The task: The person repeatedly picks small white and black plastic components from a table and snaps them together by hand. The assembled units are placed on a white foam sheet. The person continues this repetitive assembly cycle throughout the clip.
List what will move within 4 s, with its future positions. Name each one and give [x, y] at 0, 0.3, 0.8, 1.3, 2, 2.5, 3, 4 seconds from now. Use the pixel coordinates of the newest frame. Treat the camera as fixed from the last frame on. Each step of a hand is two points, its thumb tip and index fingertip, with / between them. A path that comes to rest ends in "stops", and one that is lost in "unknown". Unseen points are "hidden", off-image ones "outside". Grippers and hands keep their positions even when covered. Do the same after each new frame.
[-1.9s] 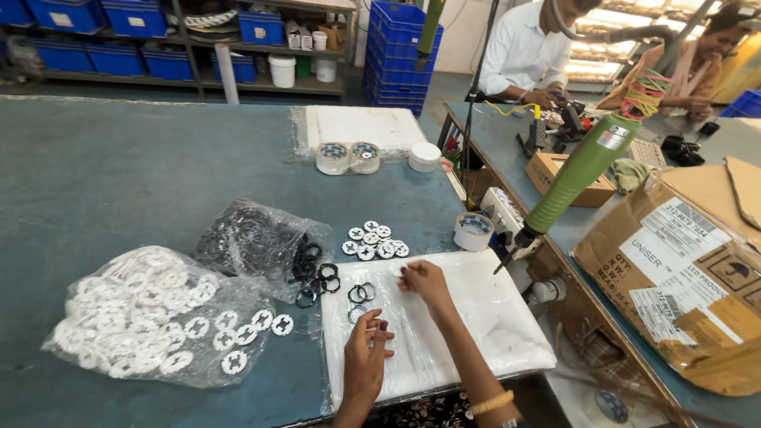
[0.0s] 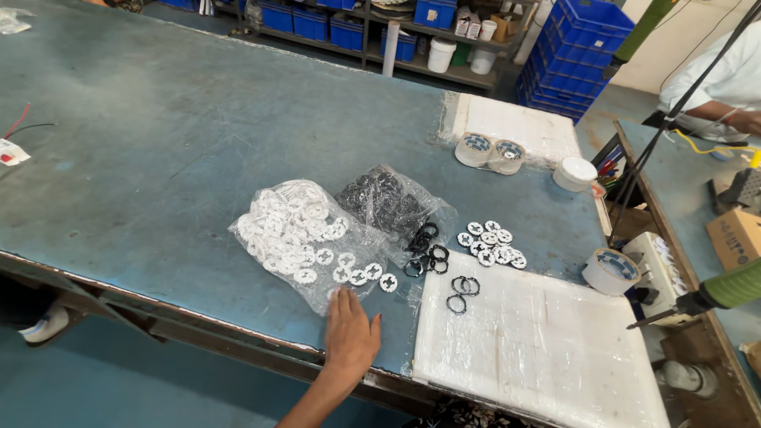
handful of white plastic discs: hidden hidden hidden [308, 250] [359, 262] [389, 276] [386, 275] [393, 291]
white slotted plastic disc: hidden hidden hidden hidden hidden hidden [434, 315] [477, 337]
left hand: [381, 315]/[347, 289] [377, 299]/[330, 278] [354, 253]/[307, 230] [328, 225]/[292, 202] [374, 261]/[371, 230] [410, 287]/[420, 266] [425, 292]/[423, 282] [460, 318]/[455, 309]
right hand: outside [511, 333]/[505, 320] [481, 327]/[475, 320] [483, 325]/[475, 319] [479, 325]/[472, 318] [477, 327]/[470, 321] [460, 329]/[460, 316] [490, 345]/[483, 326]

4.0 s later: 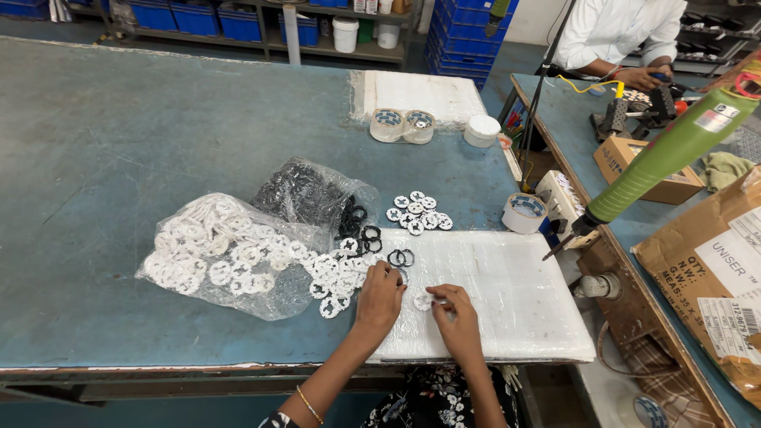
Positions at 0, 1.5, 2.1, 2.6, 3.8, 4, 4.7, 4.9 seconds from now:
black plastic ring: [398, 277] [424, 310] [402, 283] [400, 282] [413, 299] stops
left hand: [404, 288]/[398, 281] [419, 299]/[426, 299] [392, 282]/[399, 281] [392, 281]/[397, 271] [405, 293]/[421, 284] [404, 293]/[420, 284] [410, 293]/[420, 283] [412, 300]/[419, 282]
right hand: [436, 305]/[426, 290] [433, 315]/[428, 299] [434, 304]/[435, 285] [430, 305]/[430, 299] [420, 299]/[420, 294] stops

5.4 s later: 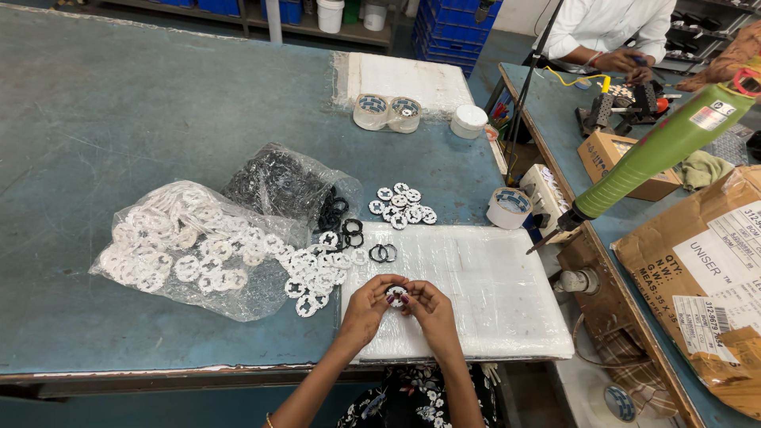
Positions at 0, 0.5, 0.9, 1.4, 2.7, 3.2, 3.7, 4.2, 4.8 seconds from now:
black plastic ring: [396, 296] [400, 295] [399, 297] [399, 297] [404, 299] [412, 294] [409, 299] [412, 295] [410, 303]
white slotted plastic disc: [396, 296] [400, 295] [399, 297] [399, 297] [404, 298] [413, 293] [408, 302] [412, 294] [410, 303]
left hand: [391, 297]/[402, 281] [391, 287]/[403, 282] [389, 285]/[404, 284] [391, 285]/[406, 287] [401, 295]/[404, 288] [407, 296]/[407, 290] [400, 298]/[400, 297] [409, 293]/[410, 289] [407, 300]/[403, 300]
right hand: [405, 298]/[403, 289] [404, 297]/[409, 290] [405, 296]/[409, 291] [406, 297]/[408, 291] [410, 299]/[410, 296] [417, 298]/[420, 295] [412, 304]/[416, 299] [419, 299]/[417, 289] [417, 305]/[419, 303]

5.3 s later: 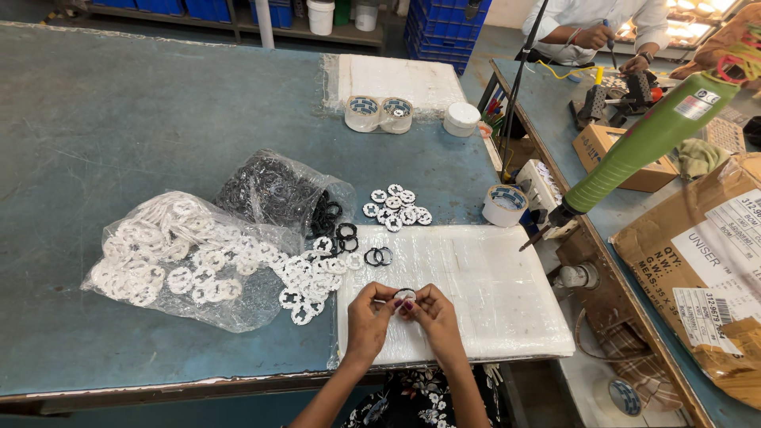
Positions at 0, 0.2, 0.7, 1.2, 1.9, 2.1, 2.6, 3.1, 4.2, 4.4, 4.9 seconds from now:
black plastic ring: [405, 298] [404, 299] [409, 215] stops
white slotted plastic disc: [405, 301] [404, 299] [410, 215] stops
black plastic ring: [373, 257] [373, 257] [373, 257] [373, 257] [393, 283] [397, 284] [396, 285] [397, 290] [348, 274] [346, 274] [376, 279]
white slotted plastic disc: [354, 262] [354, 262] [354, 262] [354, 262] [354, 262] [354, 262] [354, 262] [354, 262] [356, 258] [357, 259] [417, 279]
left hand: [397, 300]/[396, 295] [397, 300]/[397, 296] [396, 290]/[397, 283] [375, 290]/[374, 278] [384, 285]/[386, 271] [386, 286]/[390, 276] [387, 287]/[389, 275] [385, 288]/[391, 277] [346, 281]/[340, 264] [347, 281]/[338, 264] [373, 283]/[372, 265]
right hand: [408, 303]/[411, 303] [407, 304]/[410, 302] [411, 208]/[414, 203] [373, 272]/[377, 239] [400, 298]/[391, 271] [407, 293]/[398, 270] [410, 286]/[397, 273] [414, 284]/[401, 280] [358, 269]/[358, 251] [363, 263]/[360, 248] [418, 281]/[414, 269]

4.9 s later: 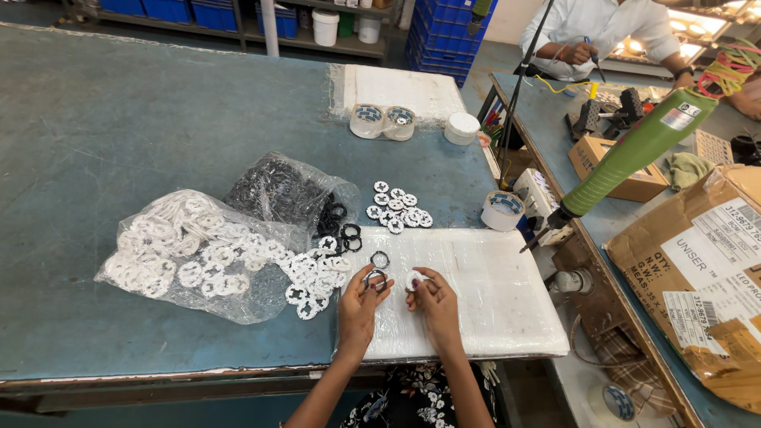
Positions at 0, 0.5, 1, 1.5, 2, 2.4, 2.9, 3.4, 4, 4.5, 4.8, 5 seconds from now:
black plastic ring: [376, 281] [389, 293] [393, 299] [395, 298] [394, 299] [393, 299] [394, 299] [394, 301] stops
white slotted plastic disc: [415, 281] [402, 292] [393, 299] [395, 298] [394, 299] [393, 299] [394, 299] [394, 301] [394, 301] [397, 298] [397, 304] [399, 304]
left hand: [373, 284]/[372, 267] [386, 296]/[395, 278] [385, 298]/[397, 283] [385, 299]/[397, 286] [385, 300]/[399, 286] [391, 299]/[399, 285] [391, 302]/[401, 287] [389, 304]/[397, 286] [387, 298]/[388, 299] [395, 298]/[395, 293] [393, 301]/[392, 299] [397, 300]/[394, 299]
right hand: [416, 283]/[413, 272] [407, 293]/[403, 280] [400, 298]/[394, 286] [403, 296]/[399, 287] [401, 297]/[399, 289] [399, 297]/[398, 289] [401, 298]/[397, 286] [402, 299]/[402, 295] [402, 301]/[401, 295] [405, 301]/[403, 294] [405, 304]/[403, 301] [406, 304]/[406, 301]

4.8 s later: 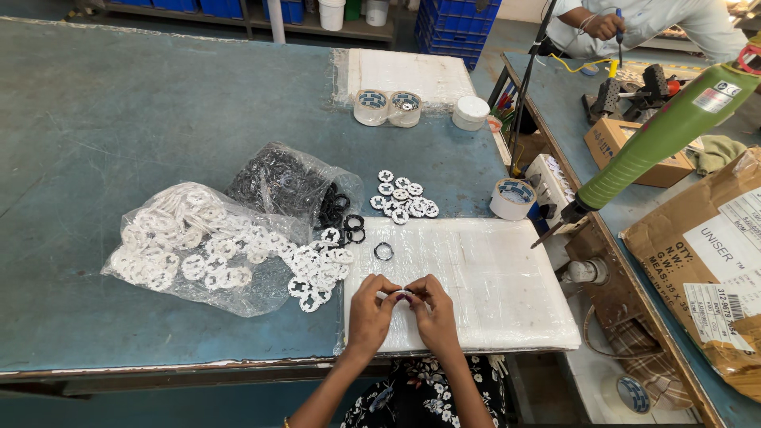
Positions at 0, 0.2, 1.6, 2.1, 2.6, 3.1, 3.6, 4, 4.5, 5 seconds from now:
black plastic ring: [402, 295] [404, 296] [420, 204] stops
white slotted plastic disc: [402, 296] [404, 296] [420, 203] stops
black plastic ring: [384, 251] [384, 251] [384, 251] [384, 251] [392, 263] [398, 277] [396, 276] [400, 286] [345, 279] [364, 268]
white slotted plastic disc: hidden hidden [346, 255] [346, 255] [346, 255] [346, 255] [346, 255] [346, 255] [344, 252] [411, 273]
left hand: [398, 293]/[397, 290] [402, 292]/[399, 290] [384, 280]/[374, 263] [382, 282]/[375, 267] [379, 284]/[370, 267] [393, 282]/[391, 269] [386, 277]/[389, 269] [394, 283]/[400, 276] [343, 280]/[344, 275] [365, 270]/[362, 260]
right hand: [411, 296]/[409, 292] [412, 295]/[412, 292] [418, 221]/[420, 216] [382, 266]/[394, 234] [386, 268]/[397, 248] [406, 274]/[398, 262] [410, 275]/[403, 265] [408, 272]/[396, 271] [351, 259]/[341, 243] [411, 275]/[405, 264]

